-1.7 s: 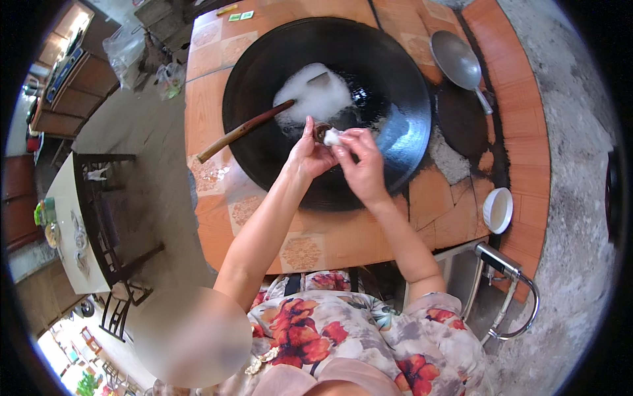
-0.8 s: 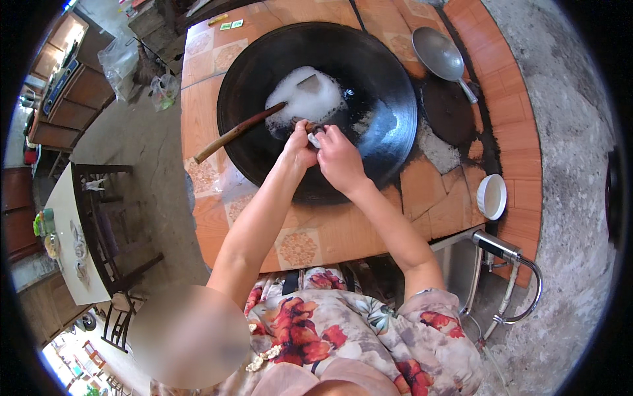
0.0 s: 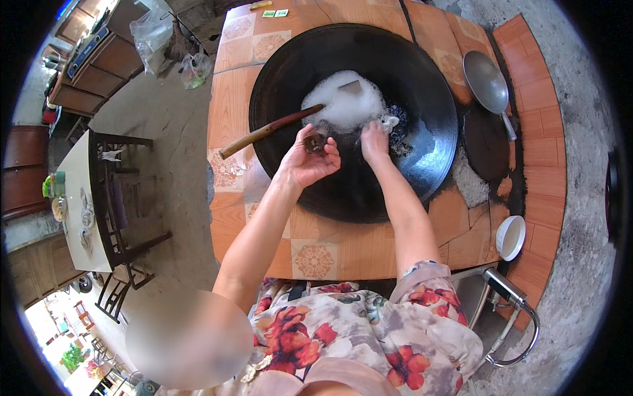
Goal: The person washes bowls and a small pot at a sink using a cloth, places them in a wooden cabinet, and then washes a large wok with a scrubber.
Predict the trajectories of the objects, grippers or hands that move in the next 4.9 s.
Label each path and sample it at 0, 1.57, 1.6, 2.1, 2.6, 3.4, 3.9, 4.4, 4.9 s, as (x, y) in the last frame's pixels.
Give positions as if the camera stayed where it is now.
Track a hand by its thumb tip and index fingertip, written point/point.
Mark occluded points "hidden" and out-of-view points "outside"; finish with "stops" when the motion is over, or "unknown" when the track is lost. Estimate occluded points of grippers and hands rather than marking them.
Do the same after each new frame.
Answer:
brown bamboo pot brush: (315, 143) (344, 133) (346, 133) (338, 136) (318, 133) (336, 131) (353, 124) (334, 108) (338, 107)
small white cloth: (388, 124) (369, 148) (368, 147) (358, 148) (347, 137) (361, 137) (370, 137) (367, 139) (361, 144)
left hand: (312, 124)/(325, 139) (357, 123)/(369, 133) (356, 123)/(369, 134) (341, 128)/(357, 142) (310, 117)/(331, 130) (362, 122)/(363, 129) (351, 107)/(354, 123) (343, 98)/(357, 110) (344, 102)/(355, 110)
right hand: (366, 132)/(367, 129) (370, 157)/(370, 150) (370, 158)/(369, 151) (365, 151)/(362, 148) (347, 152)/(347, 145) (375, 154)/(372, 142) (370, 131)/(372, 131) (367, 134)/(368, 127) (368, 129)/(365, 124)

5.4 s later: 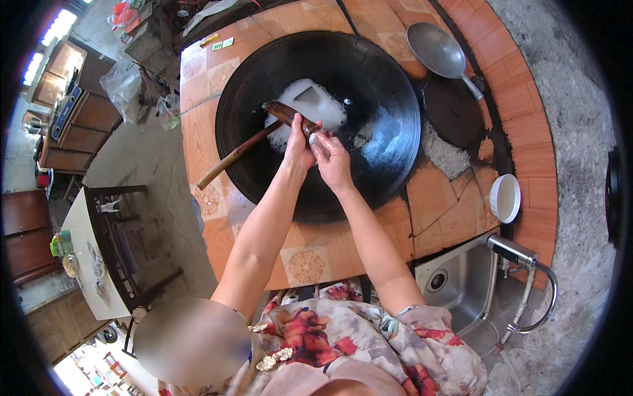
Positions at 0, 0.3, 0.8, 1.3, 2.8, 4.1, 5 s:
brown bamboo pot brush: (292, 118) (295, 108) (288, 144) (298, 174) (371, 171) (415, 158) (415, 158)
small white cloth: (315, 140) (318, 142) (322, 142) (312, 141) hidden hidden (351, 143)
large metal water ladle: (437, 51) (437, 51) (437, 51) (437, 51) (437, 51) (330, 74) (314, 113)
left hand: (296, 112)/(314, 120) (298, 113)/(320, 121) (277, 151)/(297, 157) (286, 170)/(301, 180) (333, 172)/(333, 175) (333, 119)/(348, 128) (299, 144)/(300, 152)
right hand: (315, 144)/(317, 133) (318, 149)/(319, 141) (319, 150)/(318, 148) (312, 147)/(310, 146) (393, 200)/(399, 182) (343, 126)/(347, 128) (336, 153)/(337, 150)

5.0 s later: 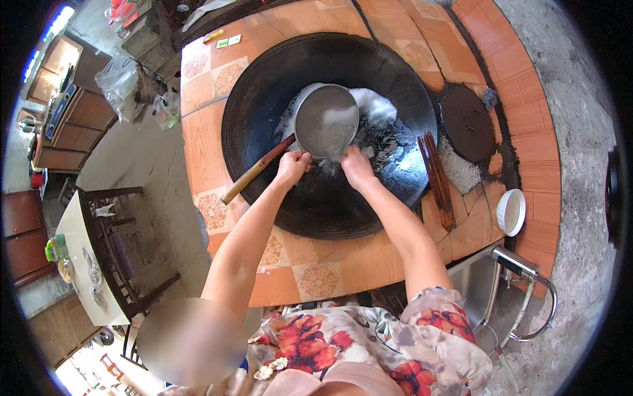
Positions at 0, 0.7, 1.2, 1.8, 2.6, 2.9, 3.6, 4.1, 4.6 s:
small white cloth: (362, 152) (324, 158) (339, 137) (362, 136) (331, 175) (302, 141) (320, 163) (322, 167) (316, 176)
large metal water ladle: (326, 121) (345, 116) (314, 126) (320, 150) (326, 163) (330, 157) (312, 139) (315, 125) (314, 134)
left hand: (309, 153)/(310, 161) (318, 146)/(324, 150) (298, 163)/(288, 160) (318, 186)/(304, 193) (323, 190)/(309, 197) (327, 186)/(308, 196) (308, 174)/(291, 182) (305, 164)/(293, 167) (313, 172)/(300, 175)
right hand: (347, 163)/(347, 159) (335, 160)/(333, 159) (346, 135)/(348, 130) (339, 157)/(339, 154) (340, 178)/(339, 176) (307, 148)/(306, 144) (320, 167)/(317, 165) (318, 160)/(312, 156) (318, 173)/(311, 166)

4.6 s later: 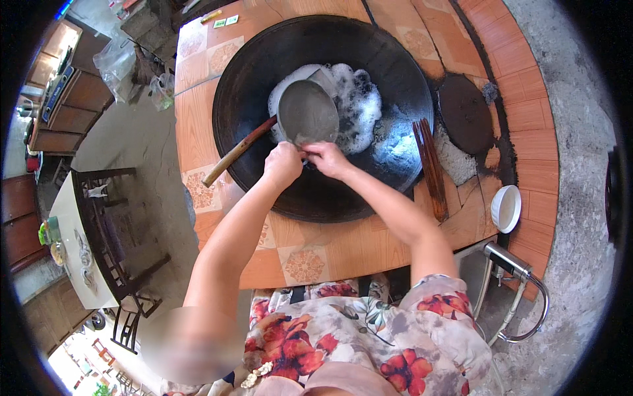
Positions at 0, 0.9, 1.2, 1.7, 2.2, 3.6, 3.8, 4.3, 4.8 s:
small white cloth: (308, 158) (317, 120) (328, 157) (330, 132) (323, 159) (320, 95) (332, 99) (346, 121) (293, 141)
large metal water ladle: (308, 115) (322, 141) (313, 140) (304, 147) (287, 135) (316, 138) (305, 134) (292, 129) (310, 119)
left hand: (305, 154)/(292, 156) (315, 173)/(292, 184) (306, 171)/(283, 182) (279, 173)/(266, 175) (289, 158)/(280, 174) (313, 183)/(298, 195) (306, 175)/(293, 183) (295, 180)/(281, 192) (309, 170)/(303, 180)
right hand: (310, 156)/(303, 148) (320, 121)/(322, 119) (334, 159)/(333, 156) (329, 127)/(331, 126) (325, 145)/(322, 142) (309, 104)/(308, 92) (321, 115)/(322, 99) (338, 129)/(340, 124) (296, 153)/(287, 139)

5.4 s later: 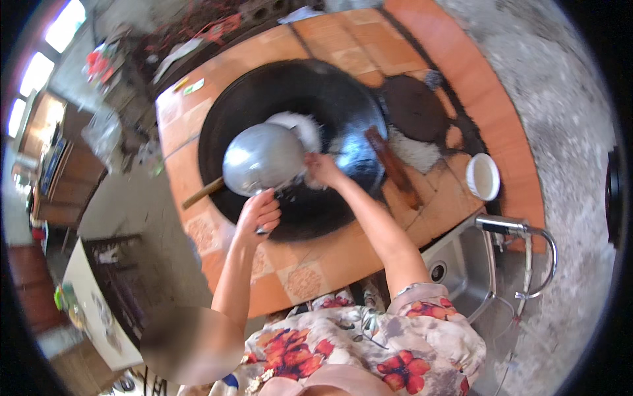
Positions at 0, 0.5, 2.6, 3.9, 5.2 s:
small white cloth: (314, 178) (308, 192) stops
large metal water ladle: (263, 159) (269, 174) (236, 172) (277, 162) (228, 151)
steel wool scrubber: (433, 79) (422, 76) hidden hidden (272, 186)
left hand: (268, 190)/(262, 203) (272, 209)/(264, 224) (255, 207)/(247, 214) (276, 211)/(271, 212) (246, 184)/(244, 198)
right hand: (305, 161)/(305, 157) (420, 78)/(425, 71) (279, 178)/(280, 167) (248, 152)/(245, 147) (271, 181)/(271, 176)

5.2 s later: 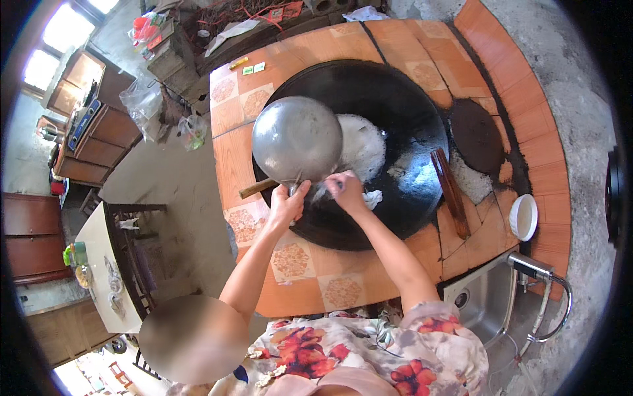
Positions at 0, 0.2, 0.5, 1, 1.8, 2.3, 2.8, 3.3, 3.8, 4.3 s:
large metal water ladle: (298, 141) (327, 147) (343, 155) (349, 169) (340, 173) (344, 176) (331, 169) (338, 162) (308, 154) (320, 149)
steel wool scrubber: (333, 186) (342, 143) (338, 152) (357, 126) hidden hidden (356, 130) (393, 177) hidden hidden
left hand: (310, 180)/(305, 194) (329, 188)/(318, 202) (337, 199)/(325, 200) (336, 205)/(321, 203) (326, 208)/(307, 206) (321, 210)/(302, 205) (322, 204)/(311, 222) (338, 211)/(334, 209) (247, 171)/(270, 158) (282, 135)/(295, 156)
right hand: (332, 181)/(334, 175) (347, 149)/(347, 139) (340, 152)/(337, 144) (347, 139)/(343, 131) (336, 155)/(333, 148) (323, 162)/(329, 161) (355, 133)/(356, 131) (403, 139)/(392, 141) (342, 165)/(350, 163) (364, 163)/(365, 162)

